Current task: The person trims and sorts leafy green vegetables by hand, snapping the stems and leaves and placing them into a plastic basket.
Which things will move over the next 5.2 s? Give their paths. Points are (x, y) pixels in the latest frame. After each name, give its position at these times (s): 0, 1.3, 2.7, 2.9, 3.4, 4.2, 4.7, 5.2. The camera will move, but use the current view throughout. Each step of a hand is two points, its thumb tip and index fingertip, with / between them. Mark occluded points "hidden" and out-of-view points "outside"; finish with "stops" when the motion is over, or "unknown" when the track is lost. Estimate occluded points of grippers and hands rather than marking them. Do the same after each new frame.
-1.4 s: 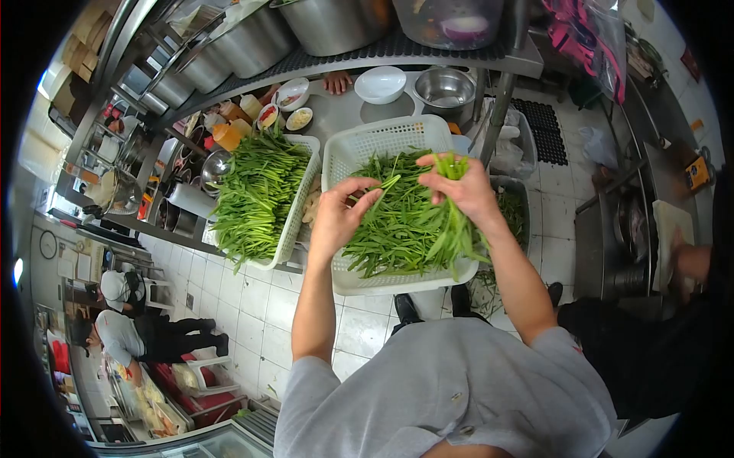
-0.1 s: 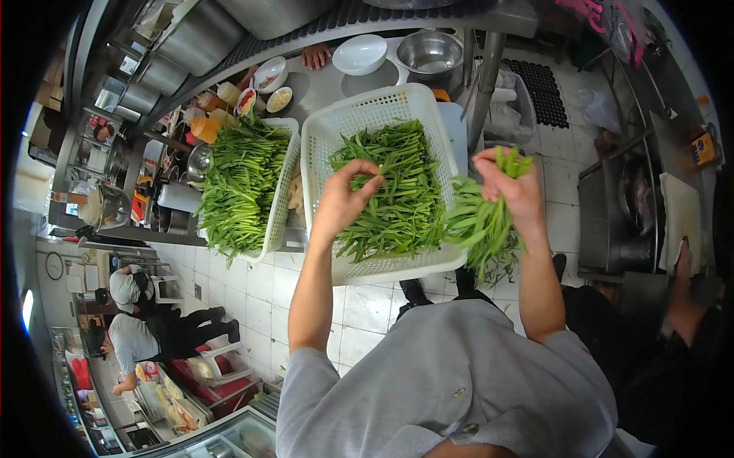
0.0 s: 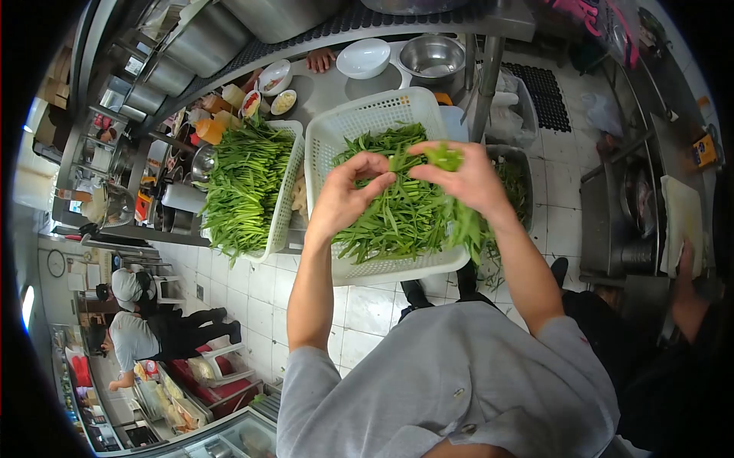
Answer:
bunch of leafy green stalks: (459, 200) (499, 187) (468, 185) (399, 190) (427, 165) (430, 133) (488, 199) (442, 187)
left hand: (389, 179)/(386, 169) (393, 158)/(391, 150) (355, 133)/(346, 123) (365, 178)/(352, 158) (287, 182)/(287, 171) (321, 189)/(327, 179) (387, 201)/(389, 193) (339, 155)/(347, 147)
right hand: (418, 163)/(422, 157) (483, 137)/(484, 135) (448, 138)/(444, 132) (367, 158)/(365, 149) (379, 146)/(379, 126) (411, 68)/(409, 82) (487, 144)/(488, 150) (410, 146)/(408, 134)

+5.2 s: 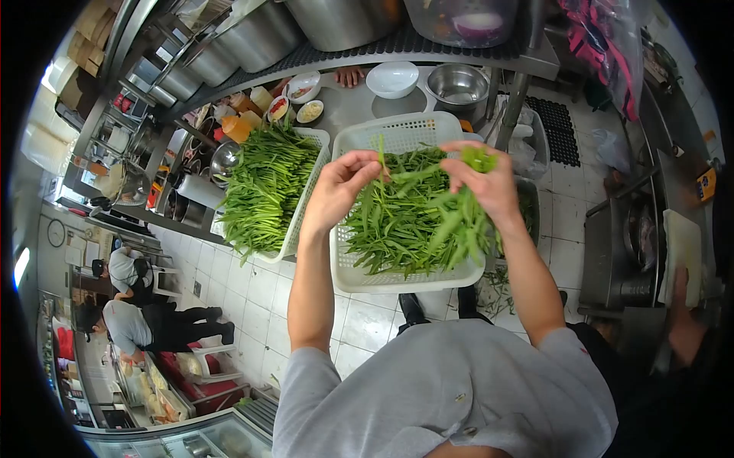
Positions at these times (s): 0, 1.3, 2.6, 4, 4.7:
bunch of leafy green stalks: (468, 204) (518, 210) (558, 242) (496, 192) (545, 237)
left hand: (377, 165)/(384, 159) (384, 195)/(390, 183) (403, 197)/(402, 187) (405, 208)/(409, 196) (416, 226)/(426, 218)
right hand: (443, 164)/(442, 153) (516, 168)/(514, 163) (548, 206)/(557, 190) (485, 142)/(483, 147) (559, 201)/(557, 189)

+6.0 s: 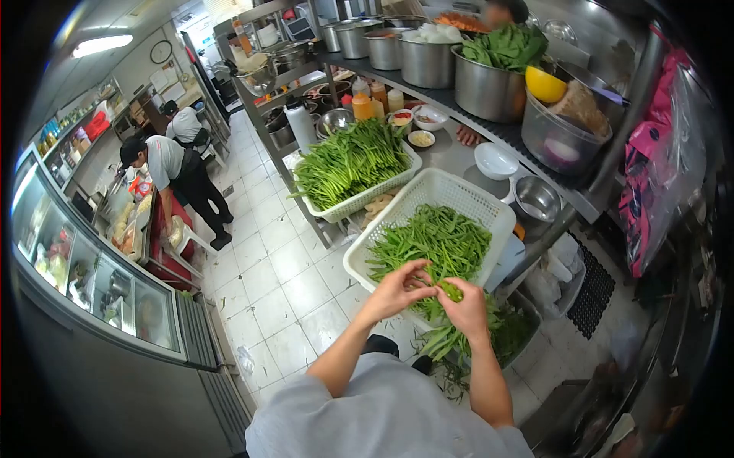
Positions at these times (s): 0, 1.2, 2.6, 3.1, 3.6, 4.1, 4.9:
bunch of leafy green stalks: (456, 318) (519, 330) (431, 270) (481, 316) (493, 361) (482, 409) (446, 265)
left hand: (431, 289)/(432, 272) (436, 251)/(448, 245) (399, 228)/(411, 232) (370, 237)/(379, 232) (421, 259)/(425, 257) (437, 219)/(437, 211) (448, 228)/(459, 221)
right hand: (437, 289)/(444, 279) (557, 308)/(552, 305) (442, 229)/(443, 226) (513, 287)/(513, 283) (535, 339)/(531, 338) (513, 388)/(517, 389) (449, 234)/(454, 230)

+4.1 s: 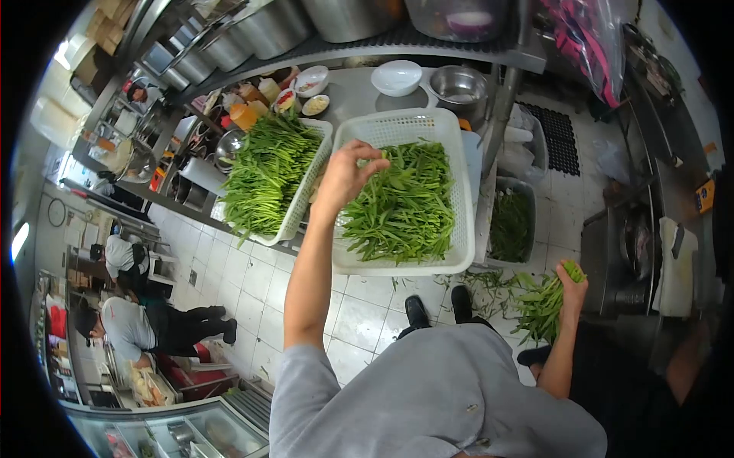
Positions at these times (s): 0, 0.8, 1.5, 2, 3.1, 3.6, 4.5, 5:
bunch of leafy green stalks: (548, 300) (431, 204) (445, 222) (473, 191) (539, 263) (520, 207) (469, 179) (489, 188)
long leafy green stalk: hidden hidden hidden hidden (398, 175) (344, 130) (344, 166) hidden
left hand: (384, 165)/(379, 157) (406, 167)/(411, 152) (402, 244)/(405, 228) (344, 283)/(350, 275) (407, 169)/(405, 161) (317, 109)/(322, 107) (334, 131)/(345, 125) (400, 157)/(404, 147)
right hand: (561, 264)/(564, 262) (412, 173)/(413, 165) (466, 168)/(458, 162) (490, 146)/(479, 143) (554, 230)/(555, 226) (519, 171)/(516, 161) (466, 122)/(459, 124) (540, 134)/(529, 131)

